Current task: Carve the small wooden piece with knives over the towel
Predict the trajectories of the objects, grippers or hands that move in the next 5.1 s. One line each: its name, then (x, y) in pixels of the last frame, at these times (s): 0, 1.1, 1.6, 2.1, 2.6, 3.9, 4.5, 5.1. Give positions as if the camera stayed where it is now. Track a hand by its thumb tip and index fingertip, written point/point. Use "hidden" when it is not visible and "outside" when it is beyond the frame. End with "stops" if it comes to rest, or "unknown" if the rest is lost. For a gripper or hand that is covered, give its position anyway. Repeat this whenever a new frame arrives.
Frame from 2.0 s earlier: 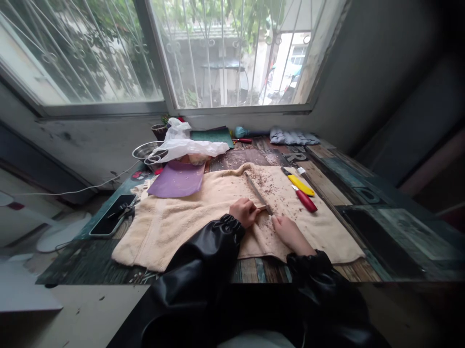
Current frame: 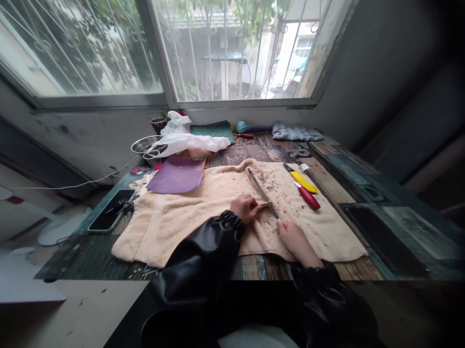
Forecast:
right hand: (276, 219)/(275, 232) (268, 208)/(267, 218) (272, 212)/(270, 223) (273, 215)/(272, 226) (275, 217)/(272, 227) (281, 227)/(280, 240) (280, 227)/(279, 239) (279, 225)/(277, 236)

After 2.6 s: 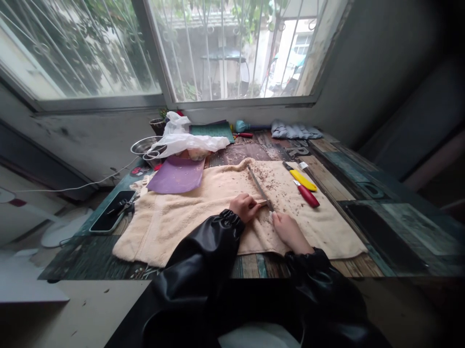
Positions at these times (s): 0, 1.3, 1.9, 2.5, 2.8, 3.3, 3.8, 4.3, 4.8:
long thin saw blade: (265, 197) (268, 204) (268, 203) (269, 203) (265, 194) (268, 198) (271, 205) (268, 202) (266, 197)
right hand: (274, 215)/(272, 226) (280, 225)/(280, 238) (280, 225)/(279, 237) (279, 223)/(277, 234) (272, 212)/(271, 222) (275, 216)/(273, 227) (282, 229)/(281, 241) (277, 222)/(275, 233) (274, 216)/(272, 226)

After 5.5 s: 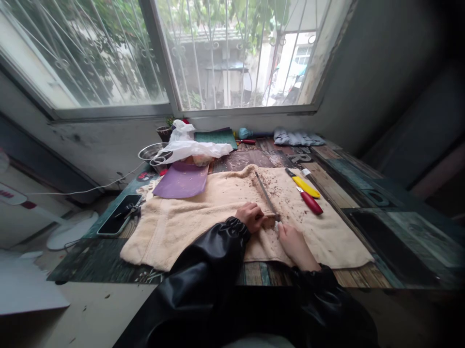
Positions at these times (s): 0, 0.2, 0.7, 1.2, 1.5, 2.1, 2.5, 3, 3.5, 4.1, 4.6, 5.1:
small wooden block: (267, 217) (266, 215) (260, 207) (255, 201) (252, 199) (252, 198) (252, 198) (243, 197) (236, 196) stops
long thin saw blade: (271, 206) (273, 206) (273, 214) (285, 199) (280, 203) (271, 195) stops
red-handled carving knife: (310, 202) (310, 202) (310, 202) (310, 202) (310, 202) (310, 202) (308, 202) (280, 183) (255, 195) (253, 203) stops
left hand: (267, 218)/(261, 219) (265, 213)/(259, 215) (261, 212)/(257, 210) (258, 207)/(256, 207) (257, 203)/(255, 205) (257, 203)/(255, 203) (257, 202)/(255, 203) (244, 194)/(245, 192) (237, 194)/(236, 192) (249, 198)/(238, 194) stops
right hand: (278, 224)/(276, 234) (279, 229)/(277, 240) (288, 242)/(287, 255) (297, 224)/(297, 231) (291, 209)/(295, 208) unknown

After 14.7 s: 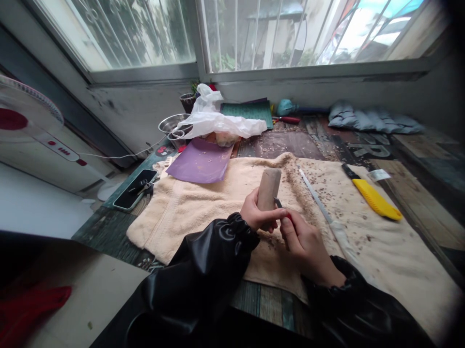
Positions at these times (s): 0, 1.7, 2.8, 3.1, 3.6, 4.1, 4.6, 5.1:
left hand: (292, 212)/(274, 201) (270, 189)/(274, 197) (285, 206)/(271, 194) stops

